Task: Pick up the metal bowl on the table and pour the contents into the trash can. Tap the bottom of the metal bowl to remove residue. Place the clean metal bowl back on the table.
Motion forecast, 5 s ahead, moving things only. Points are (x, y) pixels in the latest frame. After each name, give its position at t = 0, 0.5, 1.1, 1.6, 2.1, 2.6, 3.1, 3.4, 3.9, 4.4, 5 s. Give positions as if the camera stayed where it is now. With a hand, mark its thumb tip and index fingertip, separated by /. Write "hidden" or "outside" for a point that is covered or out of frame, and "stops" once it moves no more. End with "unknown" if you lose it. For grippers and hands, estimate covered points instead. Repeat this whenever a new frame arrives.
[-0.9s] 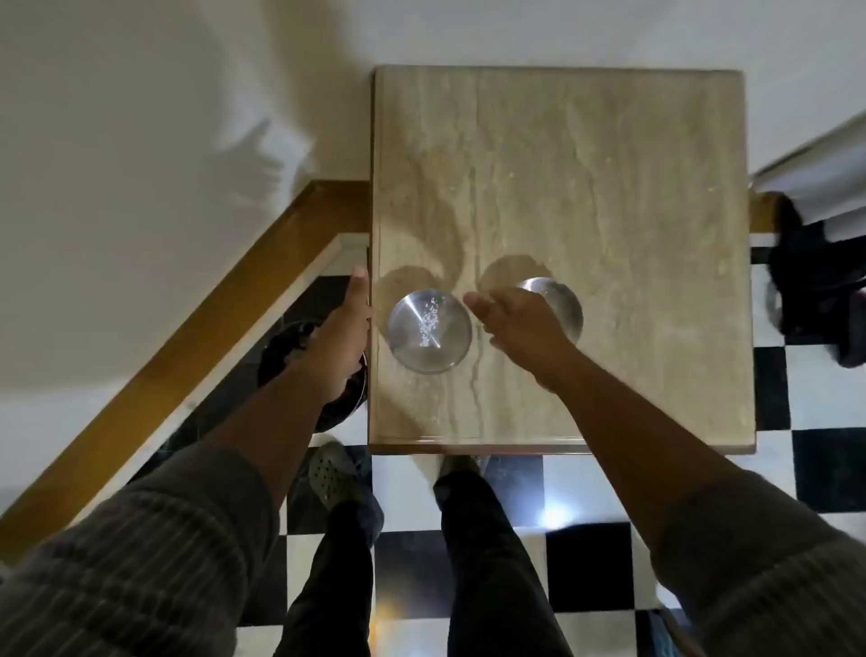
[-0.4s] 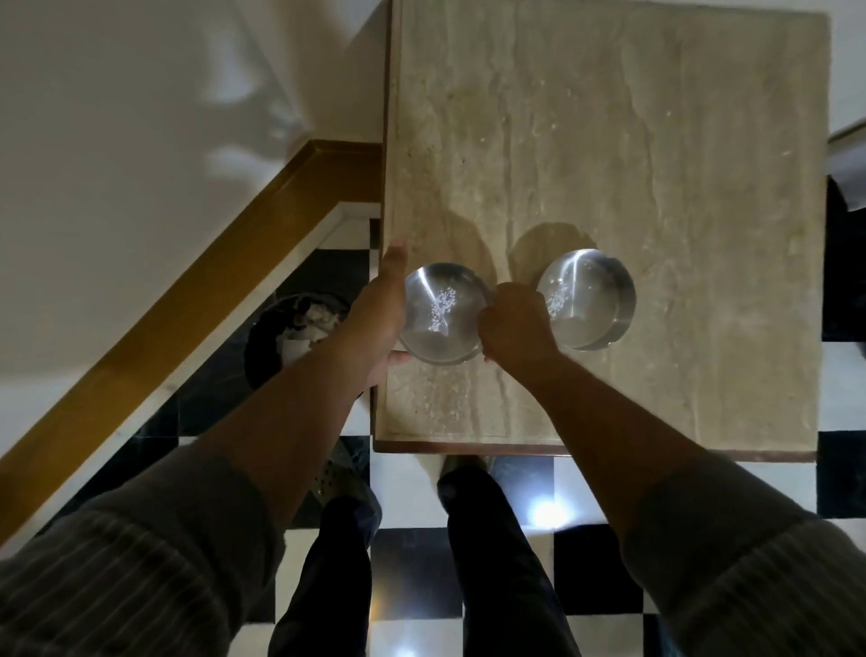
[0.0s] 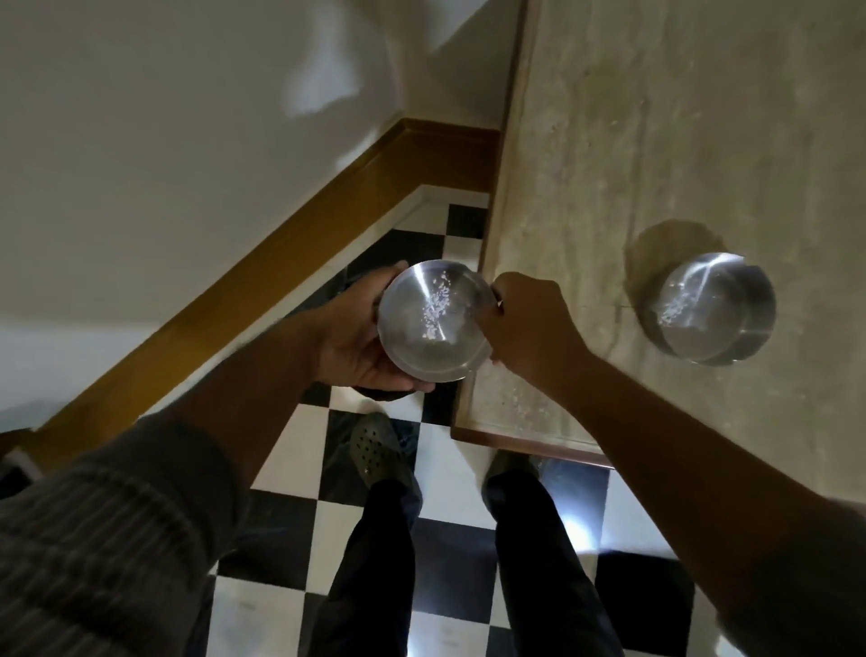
round steel bowl: (436, 321) (383, 309) (376, 317) (386, 313) (388, 310) (382, 316) (393, 312) (507, 286) (567, 277) (558, 283) (558, 283)
round steel bowl: (714, 309) (714, 309) (714, 309) (714, 309) (714, 309) (714, 309) (714, 309) (714, 309) (714, 309) (714, 309) (684, 308)
left hand: (408, 277)/(437, 329) (377, 273)/(407, 306) (380, 370)/(370, 269) (384, 361)/(379, 270) (388, 357)/(378, 269) (386, 360)/(375, 264) (361, 287)/(359, 288) (462, 258)/(466, 254) (563, 233)/(592, 245) (587, 335)/(609, 342) (730, 263)/(727, 280)
right hand: (479, 298)/(485, 306) (426, 304)/(422, 285) (396, 333)/(409, 255) (376, 404)/(383, 288) (347, 398)/(371, 275) (416, 361)/(393, 311) (436, 305)/(428, 313) (543, 311)/(539, 313) (584, 304)/(577, 319) (642, 381)/(616, 388) (753, 320)/(735, 320)

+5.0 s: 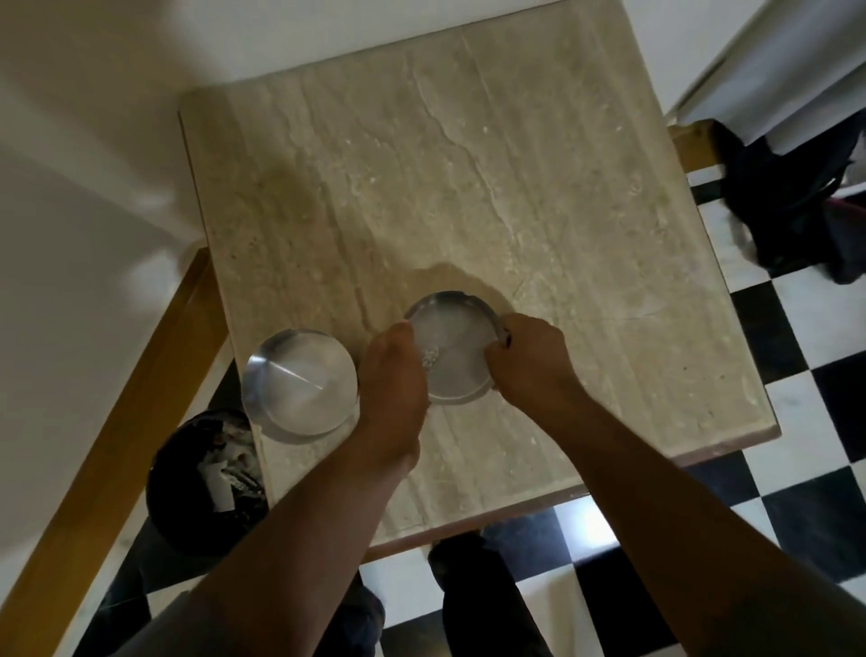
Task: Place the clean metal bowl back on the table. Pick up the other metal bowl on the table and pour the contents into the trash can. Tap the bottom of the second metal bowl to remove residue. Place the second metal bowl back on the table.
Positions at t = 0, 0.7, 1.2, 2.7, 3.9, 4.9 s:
round steel bowl: (453, 347) (211, 392) (153, 473) (208, 469) (185, 470) (397, 466)
left hand: (409, 322)/(438, 326) (60, 380)/(133, 404) (31, 465)/(131, 504) (193, 534)/(148, 443) (164, 532)/(126, 439) (305, 460)/(326, 463)
right hand: (494, 342)/(489, 343) (217, 392)/(223, 391) (124, 499)/(126, 452) (136, 615)/(139, 477) (186, 505)/(151, 473) (434, 476)/(416, 489)

